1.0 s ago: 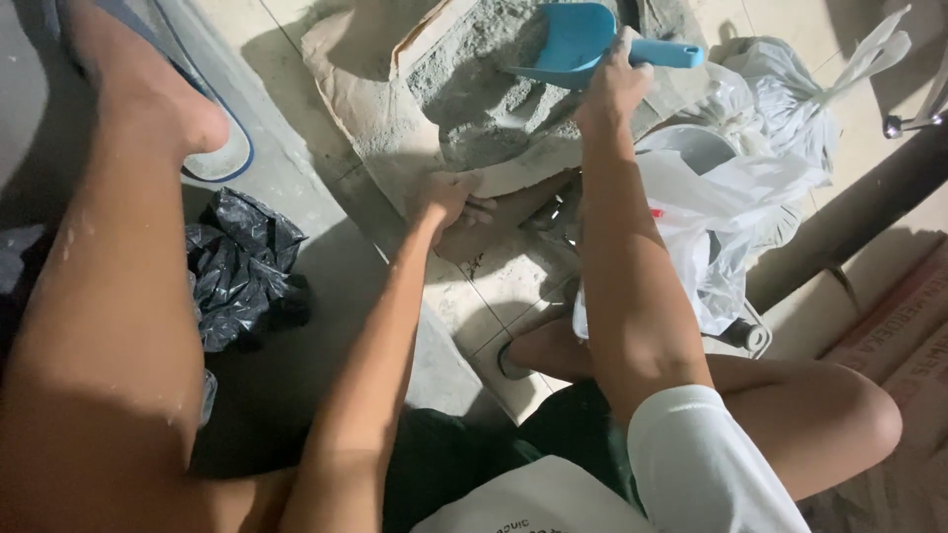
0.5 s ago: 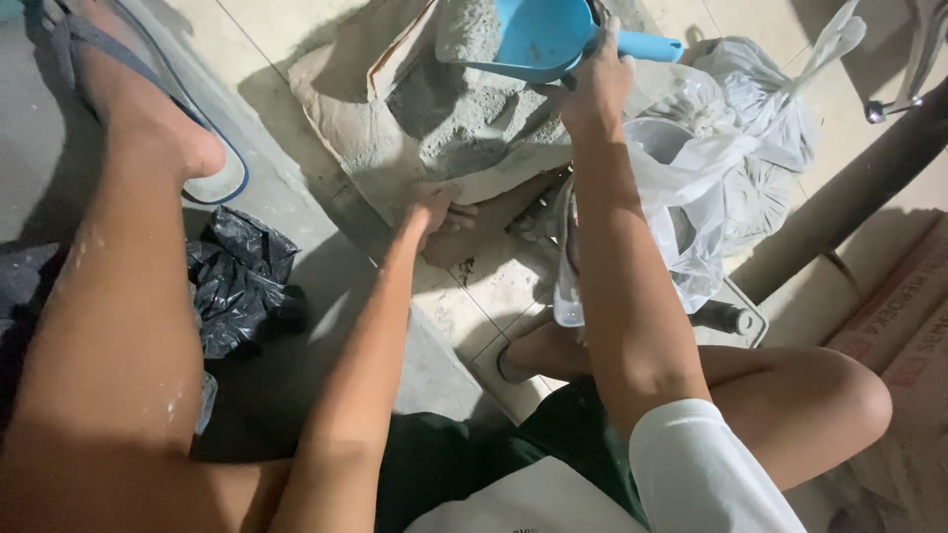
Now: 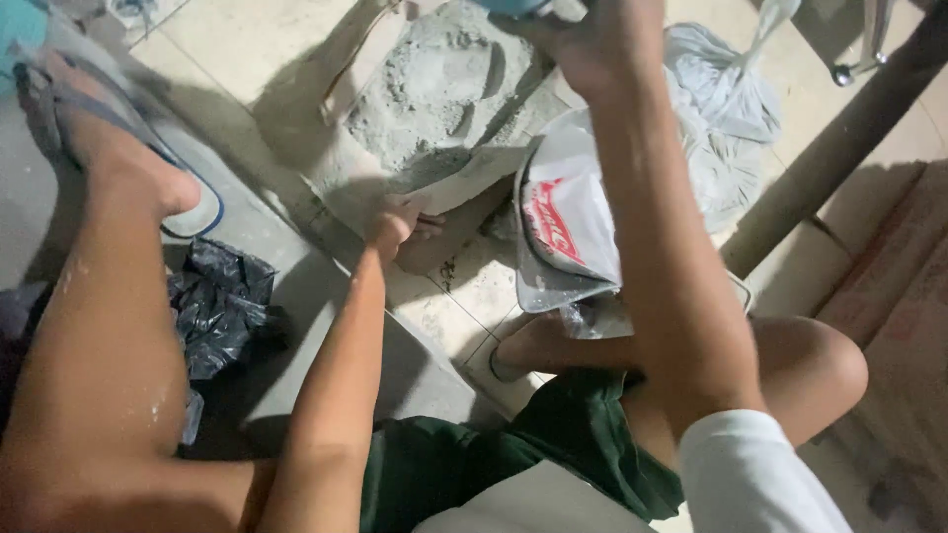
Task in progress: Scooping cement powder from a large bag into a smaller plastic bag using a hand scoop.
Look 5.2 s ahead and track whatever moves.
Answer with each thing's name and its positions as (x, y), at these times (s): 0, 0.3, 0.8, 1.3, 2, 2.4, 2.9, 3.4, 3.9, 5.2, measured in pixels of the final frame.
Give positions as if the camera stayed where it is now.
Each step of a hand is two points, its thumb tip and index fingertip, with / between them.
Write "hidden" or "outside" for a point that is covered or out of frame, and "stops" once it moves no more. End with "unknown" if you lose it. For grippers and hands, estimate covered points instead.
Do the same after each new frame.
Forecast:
blue plastic hand scoop: (515, 6) (727, 47) (816, 178) (748, 211) (806, 182) (714, 125) (458, 113) (453, 132) (451, 133) (695, 57)
white plastic bag with red logo: (570, 204) (570, 204) (635, 206) (633, 202) (602, 195) stops
left hand: (449, 195)/(429, 198) (419, 204)/(423, 216) (605, 153)/(601, 99) (641, 156)/(665, 128) (569, 137)/(572, 121) (416, 167)/(409, 196) (413, 199)/(411, 215) (416, 196)/(415, 207) (414, 203)/(421, 208) (414, 201)/(405, 216)
right hand: (547, 17)/outside (852, 35)/(784, 2) (934, 199)/(894, 191) (851, 205)/(835, 193) (938, 244)/(939, 222) (818, 206)/(833, 184) (456, 122)/(469, 93) (467, 121)/(469, 127) (470, 135)/(470, 131) (817, 74)/(770, 26)

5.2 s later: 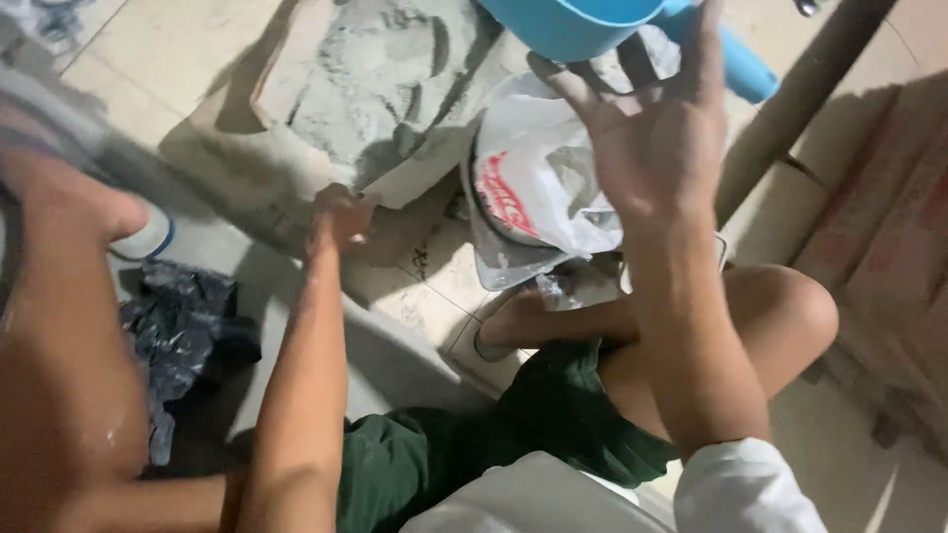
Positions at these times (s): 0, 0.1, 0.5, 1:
blue plastic hand scoop: (600, 21) (677, 27) (776, 104) (755, 157)
white plastic bag with red logo: (548, 181) (548, 181) (584, 169) (573, 162)
left hand: (374, 200)/(369, 217) (378, 170)/(344, 188) (553, 148)/(562, 71) (568, 82)/(558, 88)
right hand: (715, 26)/outside (794, 37)/outside (912, 147)/(878, 125) (883, 174)/(849, 164)

